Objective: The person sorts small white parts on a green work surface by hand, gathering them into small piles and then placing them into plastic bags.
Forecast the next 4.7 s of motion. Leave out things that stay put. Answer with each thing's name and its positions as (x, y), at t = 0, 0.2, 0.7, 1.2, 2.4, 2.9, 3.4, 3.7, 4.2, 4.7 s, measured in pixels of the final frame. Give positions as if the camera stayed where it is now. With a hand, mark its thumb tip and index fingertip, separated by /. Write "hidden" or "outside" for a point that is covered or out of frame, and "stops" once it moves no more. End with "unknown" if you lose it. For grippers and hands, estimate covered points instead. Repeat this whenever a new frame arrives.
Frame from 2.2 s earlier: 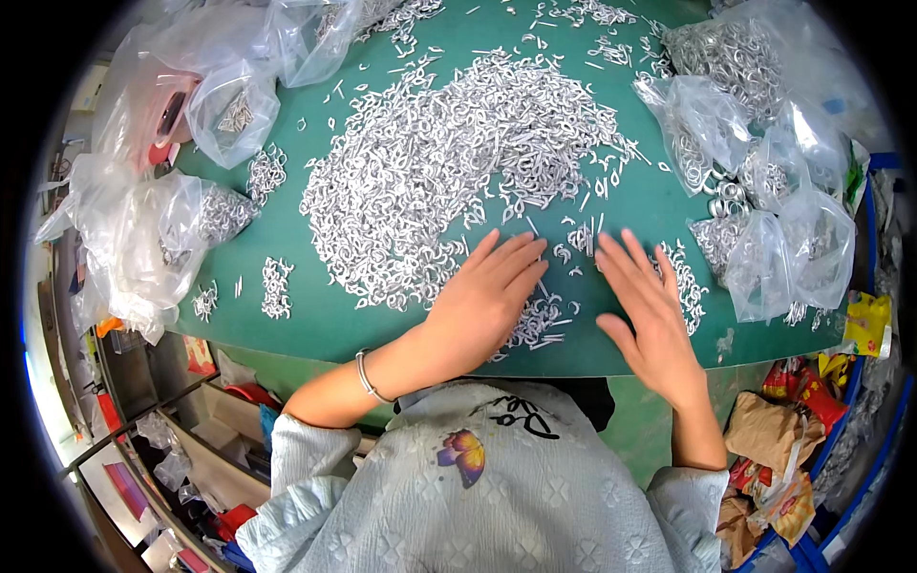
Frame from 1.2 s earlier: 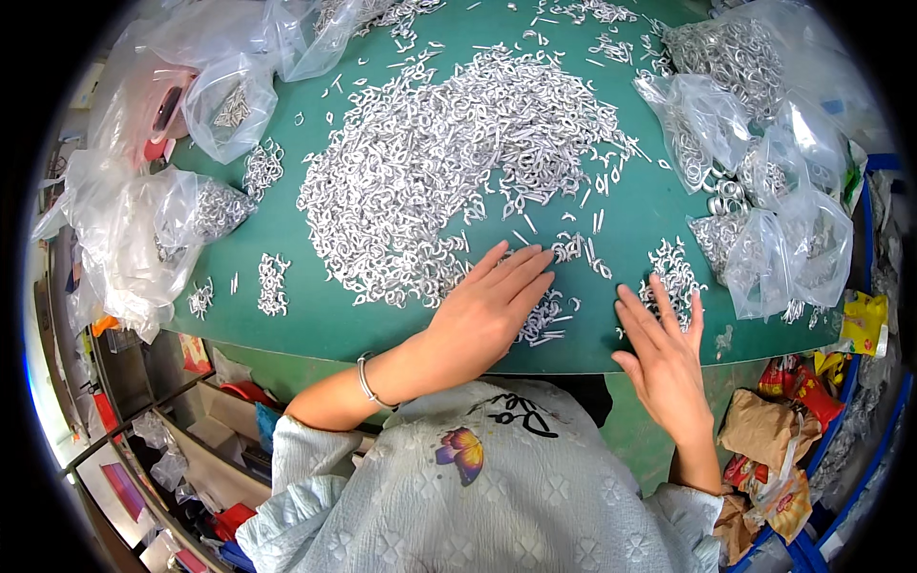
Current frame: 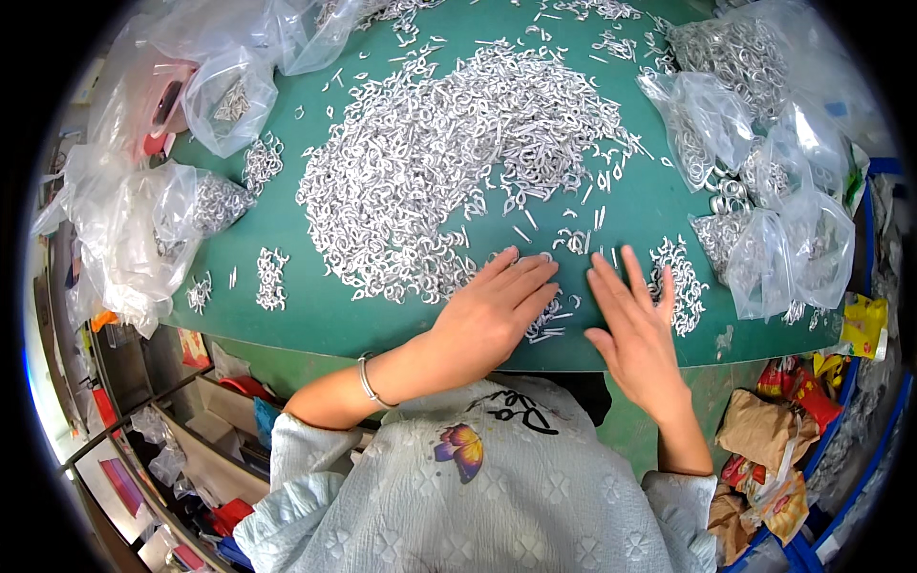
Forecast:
loose cluster of white parts: (545, 319) (545, 319) (505, 280) (505, 279) (540, 318) (545, 315) (546, 316) (547, 317) (495, 276) (494, 275)
left hand: (522, 315)/(553, 286) (521, 317)/(553, 286) (540, 350)/(576, 315) (539, 349)/(572, 316) (527, 323)/(556, 291) (517, 303)/(553, 264) (528, 311)/(574, 278) (524, 297)/(563, 261) (546, 325)/(584, 286) (534, 332)/(568, 289)
right hand: (591, 335)/(595, 277) (598, 343)/(602, 287) (606, 341)/(615, 288) (618, 309)/(616, 255) (606, 317)/(602, 274) (612, 294)/(614, 246) (607, 314)/(608, 263) (605, 326)/(604, 272) (623, 277)/(616, 237) (612, 329)/(611, 288)

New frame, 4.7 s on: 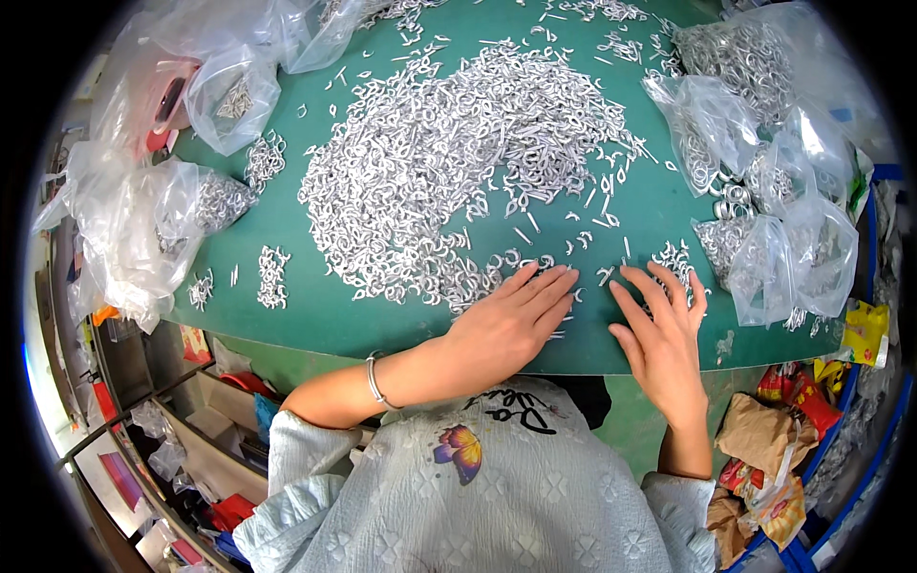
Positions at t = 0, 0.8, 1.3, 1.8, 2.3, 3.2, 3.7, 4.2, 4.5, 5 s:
small bunch of white parts: (695, 306) (695, 306) (695, 306) (695, 306) (695, 306) (695, 306) (695, 306) (653, 336) (609, 364) (582, 383)
loose cluster of white parts: (494, 276) (495, 280) (494, 280) (496, 281) (541, 322) (498, 285) (515, 309) stops
left hand: (534, 334)/(569, 292) (537, 342)/(571, 307) (536, 341)/(565, 306) (534, 340)/(569, 301) (534, 277)/(582, 230) (566, 339)/(590, 312) (596, 378)/(610, 389) (620, 325)/(656, 347) (613, 325)/(651, 343) (593, 332)/(631, 354)
right hand: (613, 332)/(611, 291) (636, 292)/(640, 255) (602, 279)/(593, 236) (616, 327)/(613, 279) (615, 267)/(613, 229) (629, 343)/(633, 298) (674, 319)/(690, 274) (644, 360)/(665, 312) (603, 398)/(615, 363) (583, 400)/(587, 366)

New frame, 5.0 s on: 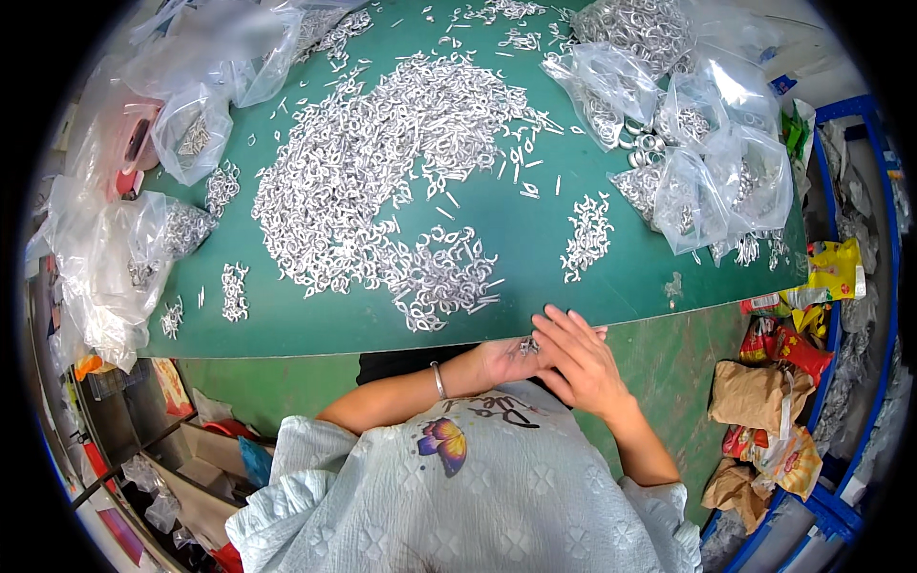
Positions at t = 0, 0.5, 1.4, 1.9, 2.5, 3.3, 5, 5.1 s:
small bunch of white parts: (529, 345) (551, 341) (652, 315) (688, 198) (705, 222) hidden hidden hidden
bunch of white curved parts: (586, 236) (586, 236) (586, 236) (586, 236) (586, 236) (585, 239) (527, 348) (525, 347)
left hand: (539, 305)/(582, 320) (549, 317)/(577, 327) (635, 258)/(656, 277) (668, 162)/(672, 165) (697, 168)/(702, 167) (563, 364)/(580, 366) (533, 309)/(574, 318) (534, 310)/(576, 322)
right hand: (542, 372)/(536, 334) (521, 387)/(511, 371) (657, 268)/(694, 234) (644, 228)/(642, 204) (664, 242)/(666, 238) (596, 228)/(593, 191) (540, 363)/(525, 330) (541, 368)/(526, 337)

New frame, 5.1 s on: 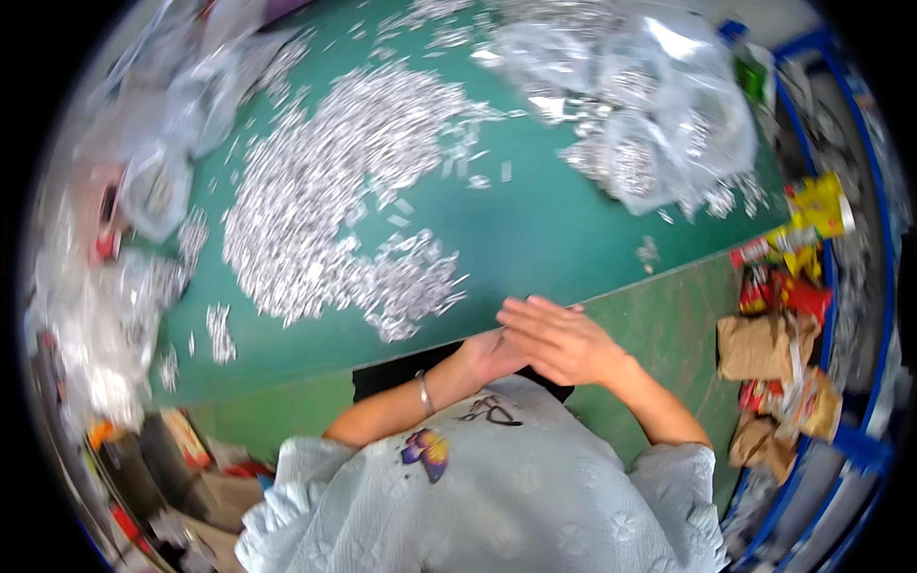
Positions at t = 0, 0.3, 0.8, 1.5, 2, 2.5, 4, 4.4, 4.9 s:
bunch of white curved parts: (506, 338) (483, 330) (534, 281) (620, 161) hidden hidden hidden hidden hidden
left hand: (512, 300)/(555, 304) (490, 297)/(517, 304) (557, 246)/(582, 259) (625, 120)/(624, 127) (431, 268)/(450, 243) (417, 318)/(410, 281) (419, 308)/(421, 279) (457, 372)/(468, 347) (463, 330)/(508, 333)
right hand: (527, 356)/(504, 329) (528, 326)/(525, 310) (538, 263)/(538, 244) (541, 262)/(549, 243) (592, 245)/(590, 233) (515, 270)/(505, 252) (501, 333)/(483, 286) (506, 351)/(486, 294) (505, 350)/(475, 303)

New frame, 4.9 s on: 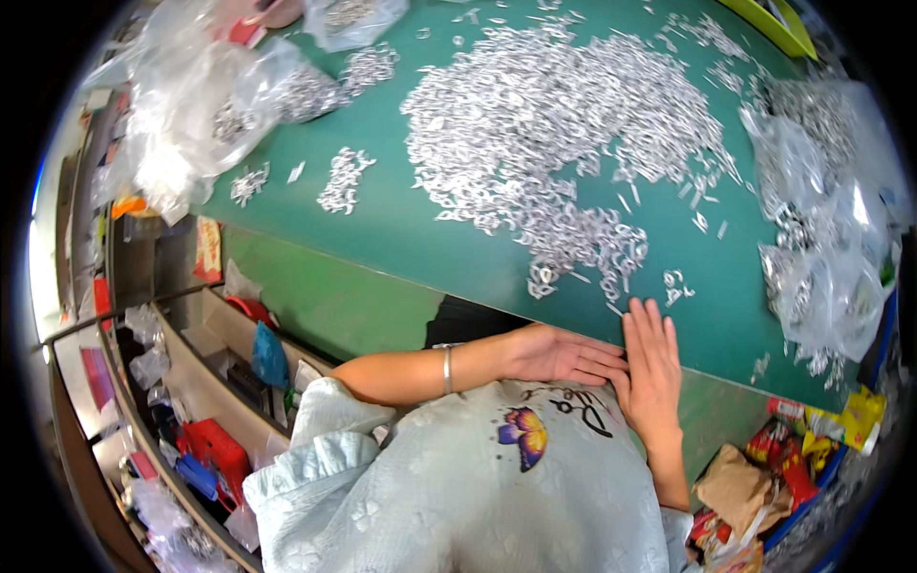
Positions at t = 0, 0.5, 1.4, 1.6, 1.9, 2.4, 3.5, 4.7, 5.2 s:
loose cluster of white parts: (585, 249) (585, 249) (585, 249) (585, 249) (585, 249) (585, 249) (590, 243) (639, 224) (639, 224)
few white stick-shaped parts: hidden hidden (597, 359) (597, 359) (564, 354) (576, 351) hidden (552, 358) (540, 363)
left hand: (594, 328)/(619, 354) (578, 312)/(614, 335) (613, 338)/(636, 353) (604, 340)/(624, 354) (579, 340)/(598, 345) (588, 319)/(615, 337) (568, 335)/(586, 327) (579, 353)/(603, 355) (562, 361)/(594, 356)
right hand: (615, 369)/(628, 316) (585, 401)/(586, 353) (615, 377)/(635, 339) (597, 391)/(615, 349) (627, 347)/(647, 308) (591, 392)/(598, 361) (543, 326)/(532, 279) (643, 321)/(658, 281) (606, 347)/(614, 299)

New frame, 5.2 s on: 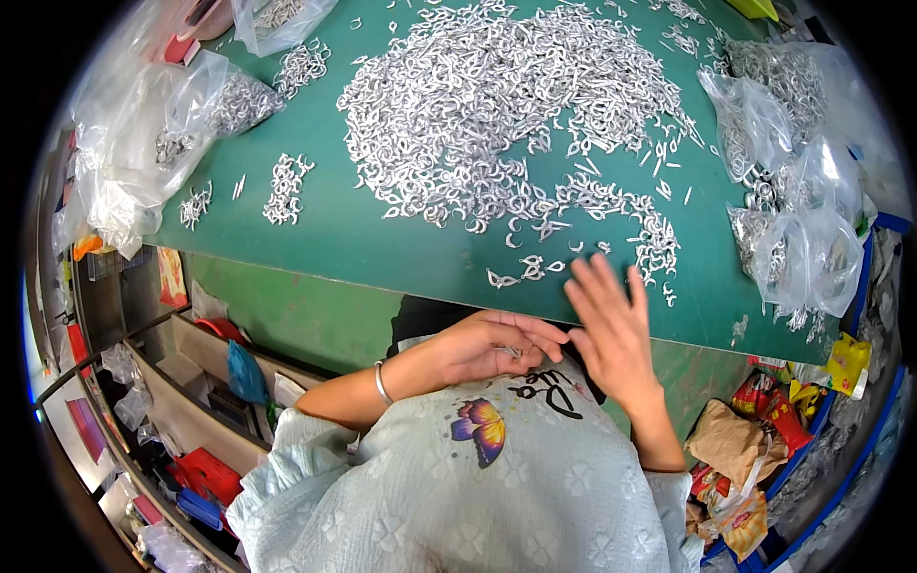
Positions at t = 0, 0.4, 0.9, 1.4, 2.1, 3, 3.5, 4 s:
few white stick-shaped parts: (512, 351) (484, 304) hidden hidden (543, 333) hidden hidden (529, 310)
left hand: (533, 346)/(566, 337) (495, 282)/(528, 255) (576, 304)/(594, 293) (554, 326)/(577, 333) (551, 315)/(576, 311) (547, 225)/(543, 216) (556, 240)/(547, 248) (559, 282)/(574, 294)
right hand: (577, 327)/(580, 278) (579, 328)/(595, 273) (620, 315)/(634, 272) (585, 342)/(595, 290) (581, 335)/(585, 283) (609, 307)/(615, 263) (591, 324)/(597, 275) (596, 296)/(592, 271)

